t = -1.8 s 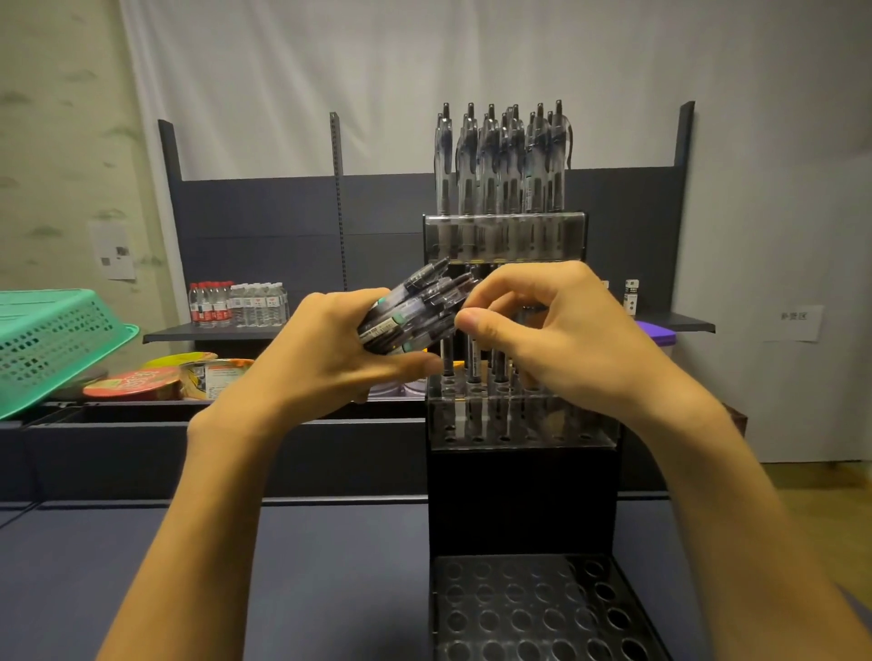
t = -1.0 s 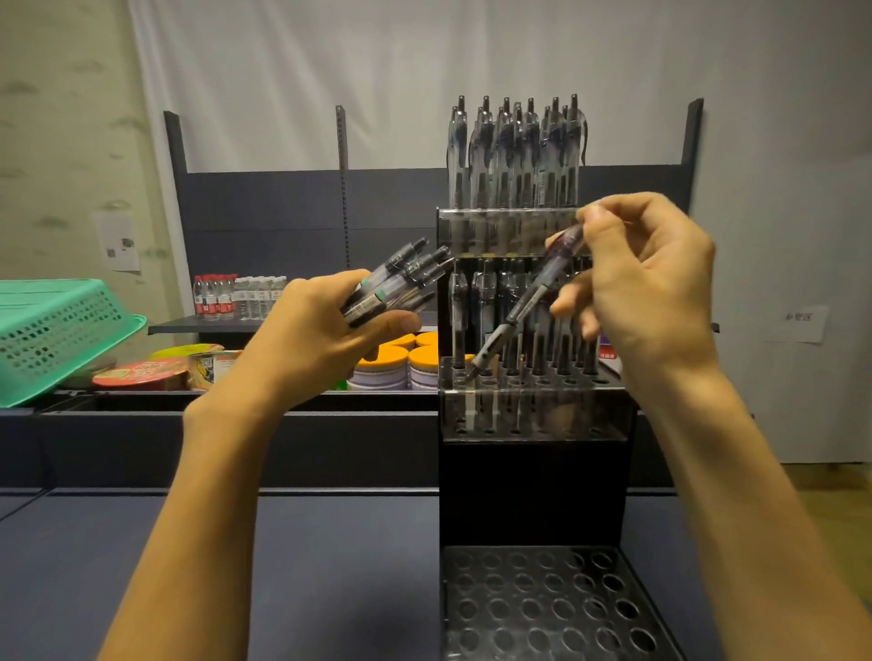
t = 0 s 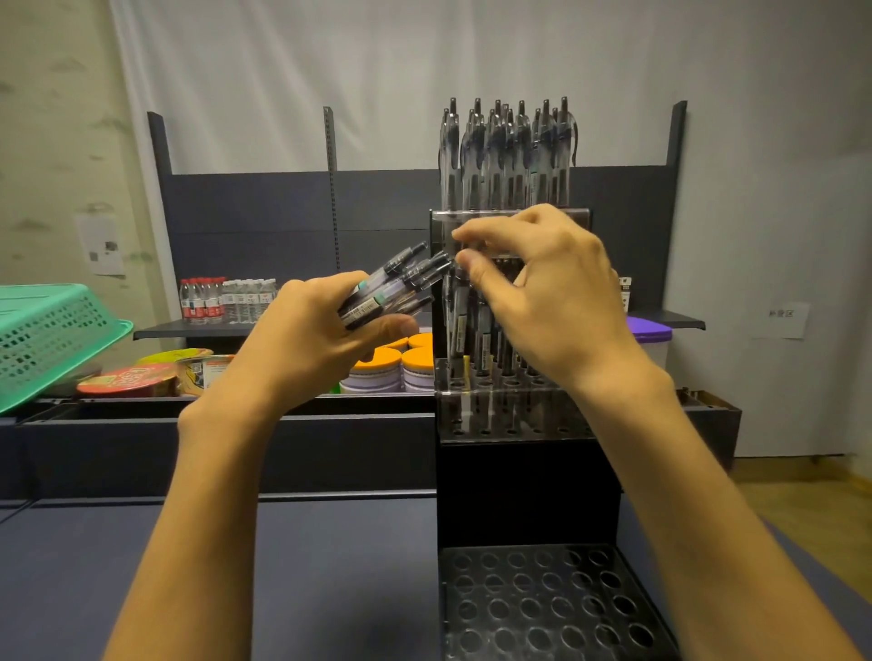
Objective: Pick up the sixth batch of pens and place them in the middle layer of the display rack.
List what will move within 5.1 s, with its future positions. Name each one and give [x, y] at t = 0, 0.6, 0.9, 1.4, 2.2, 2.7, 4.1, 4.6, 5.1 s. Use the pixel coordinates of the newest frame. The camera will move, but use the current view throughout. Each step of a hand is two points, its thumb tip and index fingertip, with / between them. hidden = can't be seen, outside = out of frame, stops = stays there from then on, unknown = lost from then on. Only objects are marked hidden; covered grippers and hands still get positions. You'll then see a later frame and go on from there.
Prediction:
bunch of black gel pens: [388, 289] [397, 288] [428, 290] [447, 309] [464, 302] [460, 301] [436, 289] [452, 301] [457, 308]
black gel pen: [462, 313] [456, 337] hidden hidden hidden hidden hidden hidden hidden
black gel pen: hidden hidden [466, 282] [570, 266] [611, 293] [611, 335] stops
black gel pen: hidden hidden hidden hidden hidden hidden [554, 275] [612, 296] [591, 307]
left hand: [414, 325]/[396, 305] [425, 330]/[416, 308] [464, 338]/[442, 326] [475, 354]/[453, 340] [490, 345]/[469, 318] [485, 342]/[464, 317] [466, 329]/[431, 315] [480, 346]/[449, 316] [480, 354]/[453, 323]
right hand: [463, 243]/[451, 226] [464, 281]/[458, 260] [507, 256]/[499, 266] [661, 182]/[639, 197] [626, 200]/[604, 206] [599, 230]/[600, 227] [627, 195]/[632, 208] [654, 178]/[657, 194] [611, 209]/[617, 211]

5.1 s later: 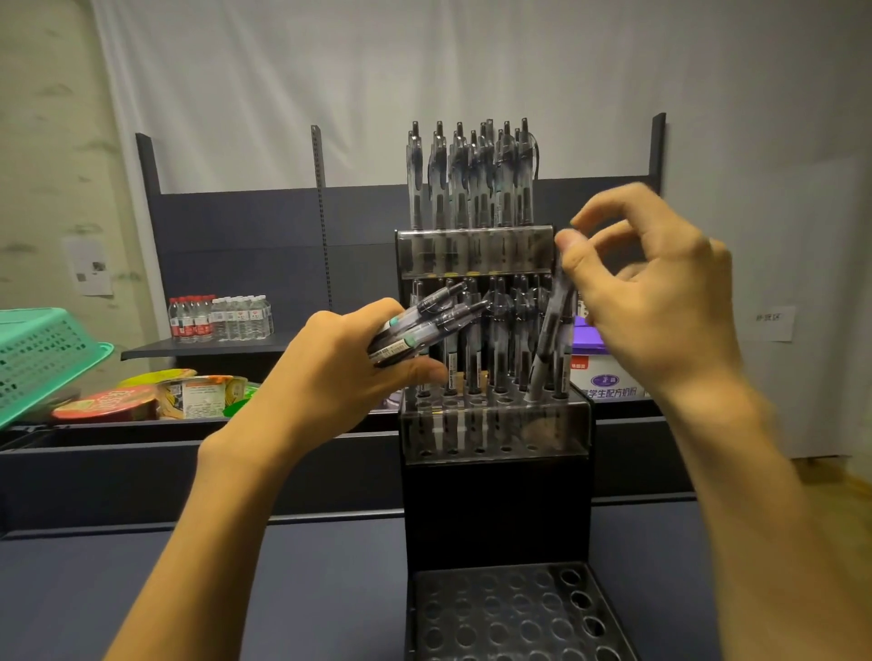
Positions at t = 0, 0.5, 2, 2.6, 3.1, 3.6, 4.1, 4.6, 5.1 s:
black gel pen: [550, 324] [531, 348] [532, 358] [532, 358] [532, 358] [532, 358] [532, 358] [532, 358] hidden
black gel pen: hidden hidden [543, 311] [505, 340] [505, 360] [505, 360] [505, 360] [505, 360] hidden
black gel pen: hidden hidden hidden hidden hidden [449, 304] [529, 313] [523, 307] [488, 329]
left hand: [441, 374]/[415, 343] [445, 376]/[418, 346] [426, 338]/[407, 350] [430, 345]/[416, 351] [431, 340]/[417, 357] [447, 336]/[438, 354] [423, 338]/[409, 358] [431, 333]/[412, 361] [431, 339]/[414, 362]
right hand: [563, 229]/[572, 230] [523, 267]/[526, 266] [597, 206]/[584, 213] [507, 257]/[500, 251] [493, 277]/[492, 267] [474, 293]/[460, 304] [575, 198]/[568, 218] [565, 198]/[557, 216] [494, 252]/[492, 231]

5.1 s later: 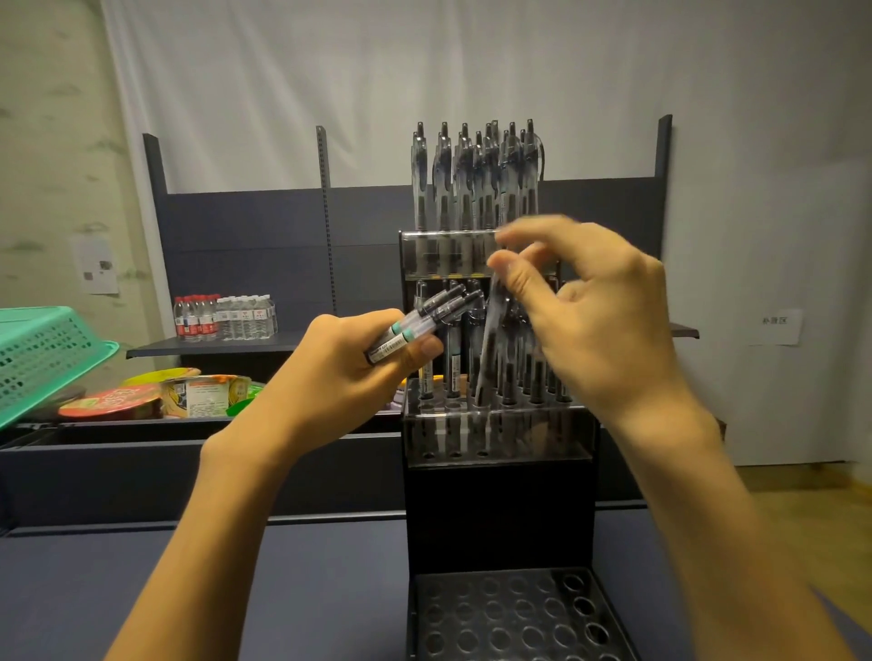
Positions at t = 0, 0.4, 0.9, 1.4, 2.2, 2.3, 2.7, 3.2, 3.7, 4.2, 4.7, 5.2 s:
bunch of black gel pens: [416, 324] [416, 327] [405, 325] [382, 329] hidden hidden hidden hidden hidden hidden hidden hidden
black gel pen: [492, 331] [479, 360] [479, 360] [479, 360] hidden hidden hidden hidden hidden hidden hidden hidden
black gel pen: hidden hidden [421, 313] [477, 280] [455, 340] [455, 340] [447, 342] [447, 353] [445, 359] hidden hidden hidden
black gel pen: hidden hidden hidden hidden [376, 353] [373, 351] [387, 349] [377, 356] [362, 353] [349, 409] [449, 326] [447, 317]
left hand: [434, 341]/[417, 364] [439, 342]/[419, 363] [435, 331]/[408, 360] [418, 362]/[374, 383] [397, 375]/[362, 347] [392, 371]/[357, 344] [375, 347]/[357, 352] [371, 319]/[357, 378] [354, 310]/[331, 366] [336, 328]/[336, 406] [366, 402]/[347, 463] [379, 425]/[364, 447]
right hand: [499, 254]/[497, 232] [474, 292]/[462, 261] [461, 281]/[459, 297] [568, 186]/[567, 215] [447, 259]/[462, 252] [446, 257]/[457, 257] [436, 261]/[443, 261] [431, 278]/[437, 277] [436, 287]/[435, 249] [393, 395]/[388, 384] [497, 222]/[493, 228] [466, 205]/[471, 211]

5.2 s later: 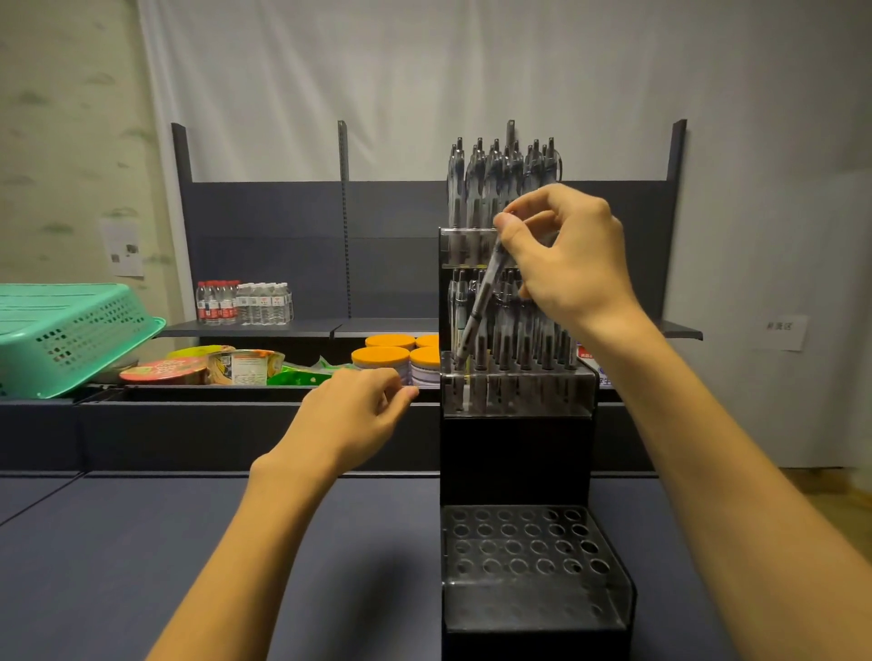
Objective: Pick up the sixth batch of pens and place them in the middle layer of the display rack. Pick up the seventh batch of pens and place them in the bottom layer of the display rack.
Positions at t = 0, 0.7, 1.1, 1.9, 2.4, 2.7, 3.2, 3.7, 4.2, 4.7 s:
black gel pen: [481, 297] [459, 314] [455, 334] hidden hidden hidden hidden hidden hidden hidden
left hand: [419, 385]/[405, 403] [416, 393]/[396, 412] [417, 404]/[397, 419] [363, 454]/[337, 478] outside outside outside outside outside outside
right hand: [501, 210]/[504, 214] [450, 239]/[453, 227] [445, 247]/[451, 245] [362, 355]/[362, 342] outside outside outside outside outside outside

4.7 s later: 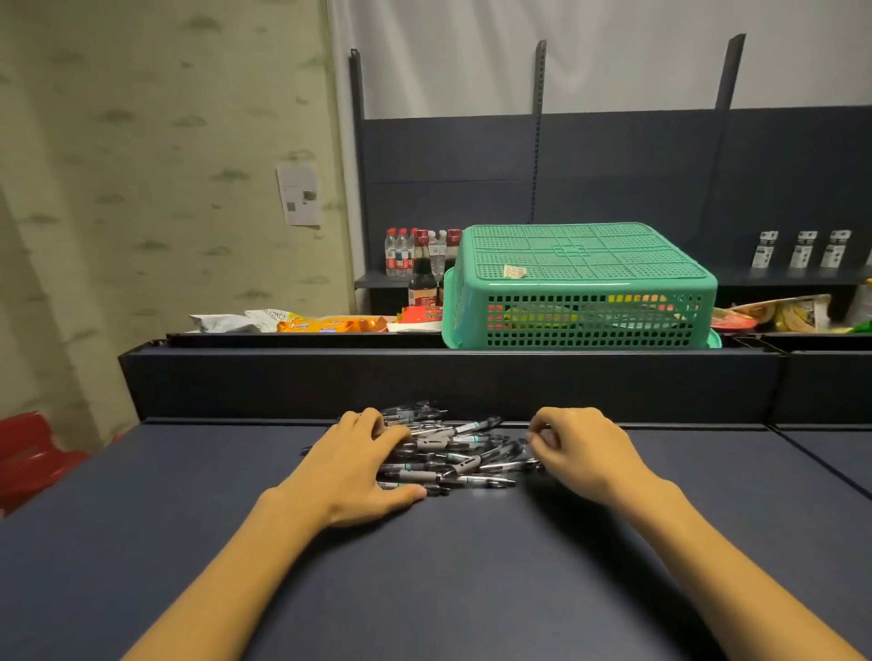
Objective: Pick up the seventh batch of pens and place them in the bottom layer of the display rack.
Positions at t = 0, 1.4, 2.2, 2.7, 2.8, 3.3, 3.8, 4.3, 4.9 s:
bunch of black gel pens: [443, 465] [494, 459] [520, 405] [525, 411] [524, 408] [526, 405] [518, 361] [450, 443] [440, 482]
left hand: [426, 486]/[414, 423] [492, 474]/[487, 455] [512, 429]/[512, 389] [522, 420]/[504, 411] [520, 419]/[508, 412] [516, 423]/[510, 418] [510, 385]/[518, 345] [448, 445]/[470, 401] [409, 485]/[433, 450]
right hand: [528, 427]/[527, 427] [565, 409]/[561, 412] [596, 384]/[591, 392] [618, 380]/[610, 383] [618, 381]/[609, 386] [618, 380]/[609, 385] [606, 377]/[595, 382] [579, 390]/[574, 391] [553, 423]/[548, 424]

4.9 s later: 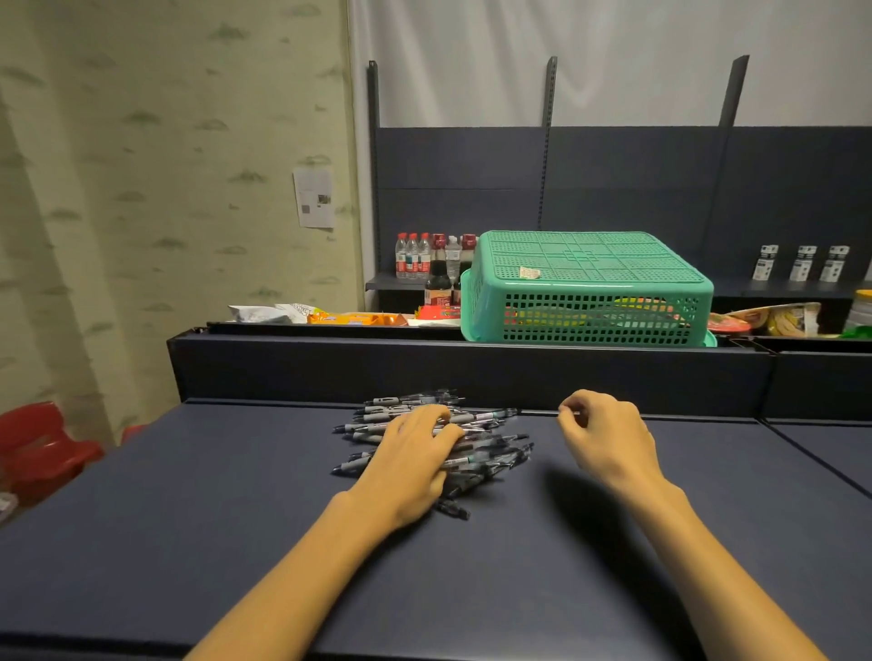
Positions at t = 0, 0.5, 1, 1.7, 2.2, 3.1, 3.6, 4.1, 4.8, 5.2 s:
bunch of black gel pens: [461, 457] [433, 464] [427, 475] [430, 458] [421, 444] [576, 452] [751, 464] outside outside outside
left hand: [436, 455]/[457, 427] [445, 460]/[440, 406] [413, 492]/[425, 468] [417, 490]/[413, 459] [392, 457]/[387, 446] [545, 452]/[556, 432] [719, 473]/[727, 427] outside outside outside
right hand: [564, 405]/[559, 407] [556, 411]/[551, 414] [557, 405]/[553, 406] [556, 396]/[550, 398] [567, 405]/[561, 407] [667, 409]/[661, 406] outside outside outside outside

